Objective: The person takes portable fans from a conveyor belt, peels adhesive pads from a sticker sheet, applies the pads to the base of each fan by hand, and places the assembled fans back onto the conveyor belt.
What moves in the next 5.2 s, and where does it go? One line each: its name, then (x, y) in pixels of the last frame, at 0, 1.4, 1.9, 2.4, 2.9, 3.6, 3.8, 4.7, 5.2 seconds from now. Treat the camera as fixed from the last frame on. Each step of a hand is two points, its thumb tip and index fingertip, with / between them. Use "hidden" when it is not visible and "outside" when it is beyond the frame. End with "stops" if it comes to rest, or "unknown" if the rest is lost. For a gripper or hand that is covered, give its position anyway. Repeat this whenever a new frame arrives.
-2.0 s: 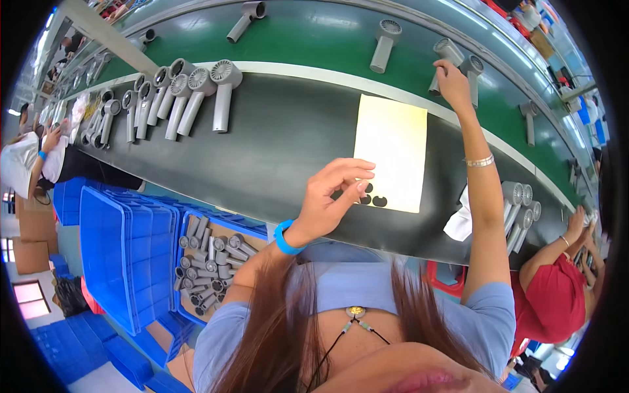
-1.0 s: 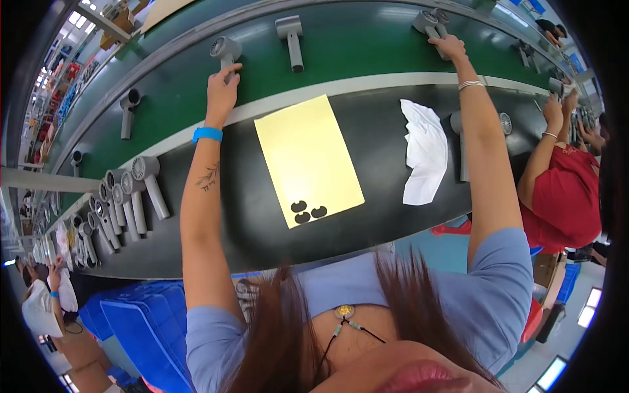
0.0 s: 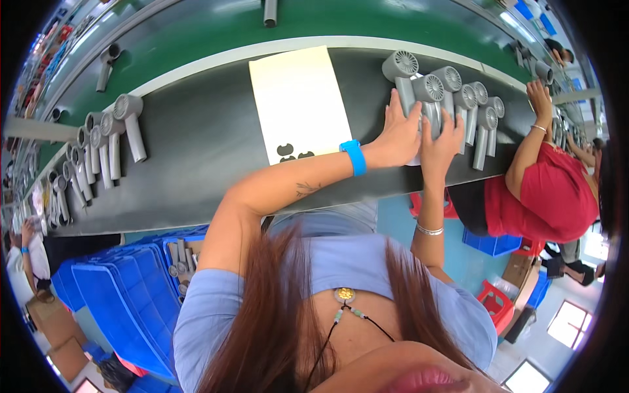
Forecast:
gray portable fan: (403, 79) (390, 97) (378, 81) (275, 120) (298, 114) (324, 131) (321, 116) hidden hidden
gray portable fan: (430, 100) (406, 121) stops
black oval adhesive pad: (285, 149) (352, 164) (426, 131) (356, 122) (350, 132) (360, 142) hidden hidden hidden
left hand: (415, 135)/(413, 103) (296, 133)/(298, 110) (367, 129)/(383, 130) (302, 122)/(276, 97) (310, 140)/(307, 106) (330, 160)/(329, 127) (326, 145)/(323, 113) unknown
right hand: (426, 120)/(444, 110) (363, 161)/(363, 159) (433, 138)/(436, 131) (376, 124)/(383, 107) (366, 132)/(380, 117) (377, 143)/(391, 125) (393, 119)/(405, 99) unknown

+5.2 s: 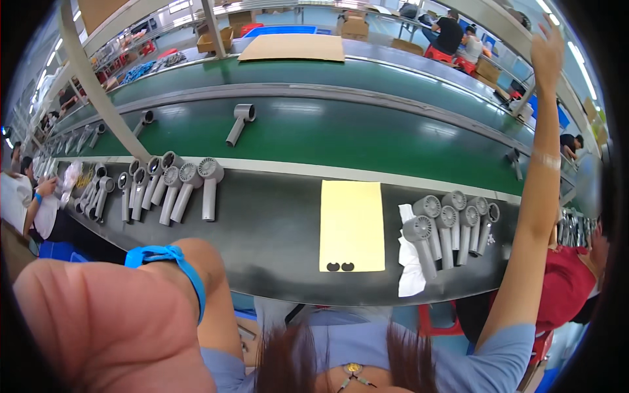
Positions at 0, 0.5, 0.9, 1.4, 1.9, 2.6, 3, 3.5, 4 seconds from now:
gray portable fan: (422, 243) (422, 243) (414, 224) (370, 209) (337, 227) (343, 226) stops
black oval adhesive pad: hidden hidden (461, 228) (408, 229) (351, 241) (357, 244) stops
right hand: (530, 25)/(538, 13) (426, 242)/(440, 222) (417, 257)/(457, 243) (415, 237)/(430, 220) (363, 245)/(375, 223) (369, 247)/(383, 224) stops

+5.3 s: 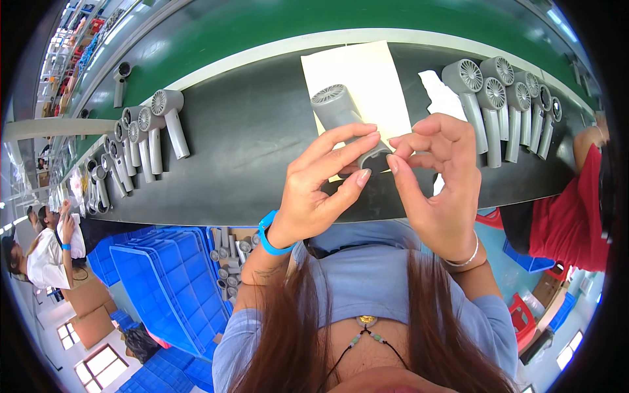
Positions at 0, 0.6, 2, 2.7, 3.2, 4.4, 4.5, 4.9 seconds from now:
gray portable fan: (350, 126) (346, 117) hidden outside stops
gray portable fan: (468, 95) (468, 95) (468, 95) (468, 95) (468, 95) (472, 88) (476, 75) (465, 44)
black oval adhesive pad: (376, 162) (350, 148) hidden hidden hidden hidden hidden hidden
black oval adhesive pad: (365, 167) (365, 167) (365, 167) (385, 171) (482, 152) hidden hidden (537, 40)
left hand: (358, 172)/(374, 136) (337, 156)/(351, 122) (345, 152)/(350, 133) (342, 157)/(345, 135) (327, 162)/(329, 138) (334, 159)/(337, 144) stops
right hand: (398, 161)/(416, 123) (377, 148)/(366, 108) (381, 147)/(380, 141) (401, 166)/(405, 165) (482, 161)/(491, 159) (480, 144)/(530, 131) (492, 131)/(547, 121) (490, 67)/(542, 60)

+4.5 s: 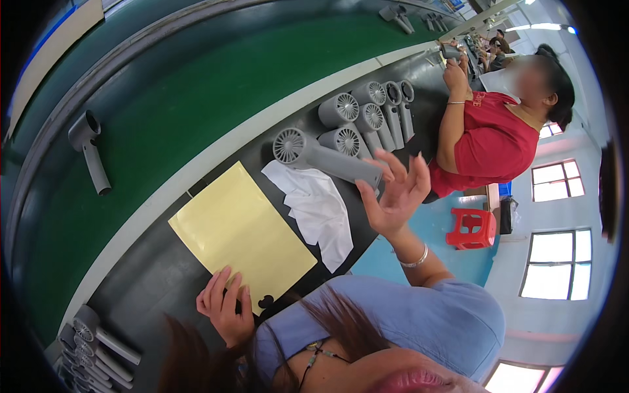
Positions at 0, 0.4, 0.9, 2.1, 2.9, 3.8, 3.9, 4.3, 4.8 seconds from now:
gray portable fan: (322, 158) (304, 140) (301, 143) (202, 300) (193, 310) (200, 316) (202, 313) (210, 317) (210, 316)
black oval adhesive pad: hidden (386, 83) (373, 93) hidden hidden (259, 362) (257, 364) stops
left hand: (244, 290)/(238, 277) (240, 288)/(236, 277) (240, 288)/(236, 276) (227, 336)/(193, 330) (223, 339)/(200, 341) (235, 347)/(210, 352) (239, 346)/(210, 347) (262, 353)/(225, 345) (258, 357)/(229, 346)
right hand: (358, 185)/(413, 156) (333, 134)/(393, 98) (322, 142)/(375, 107) (494, 321)/(528, 281) (539, 215)/(548, 148) (266, 343)/(258, 346) (265, 346)/(255, 349) (261, 349)/(249, 338) (260, 350)/(250, 337)

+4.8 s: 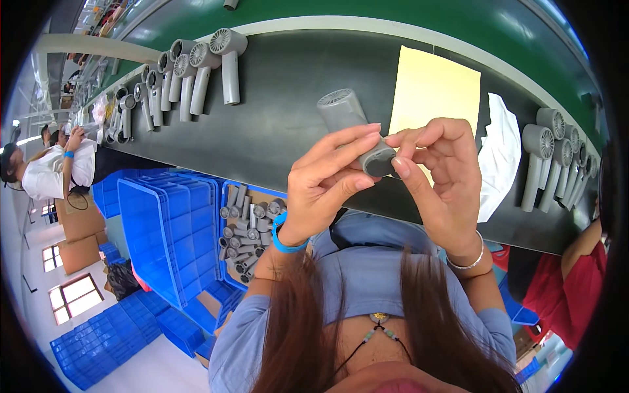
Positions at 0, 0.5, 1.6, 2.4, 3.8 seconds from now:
gray portable fan: (354, 129) (353, 129) (350, 129) (346, 117) outside
black oval adhesive pad: (381, 166) (380, 168) (382, 165) (345, 149) hidden
left hand: (371, 180)/(373, 136) (371, 178)/(375, 136) (371, 176)/(376, 137) (343, 162)/(342, 125) (259, 110)/(230, 98)
right hand: (399, 164)/(418, 136) (397, 166)/(416, 140) (404, 167)/(424, 133) (381, 145)/(373, 107) (432, 30)/(416, 15)

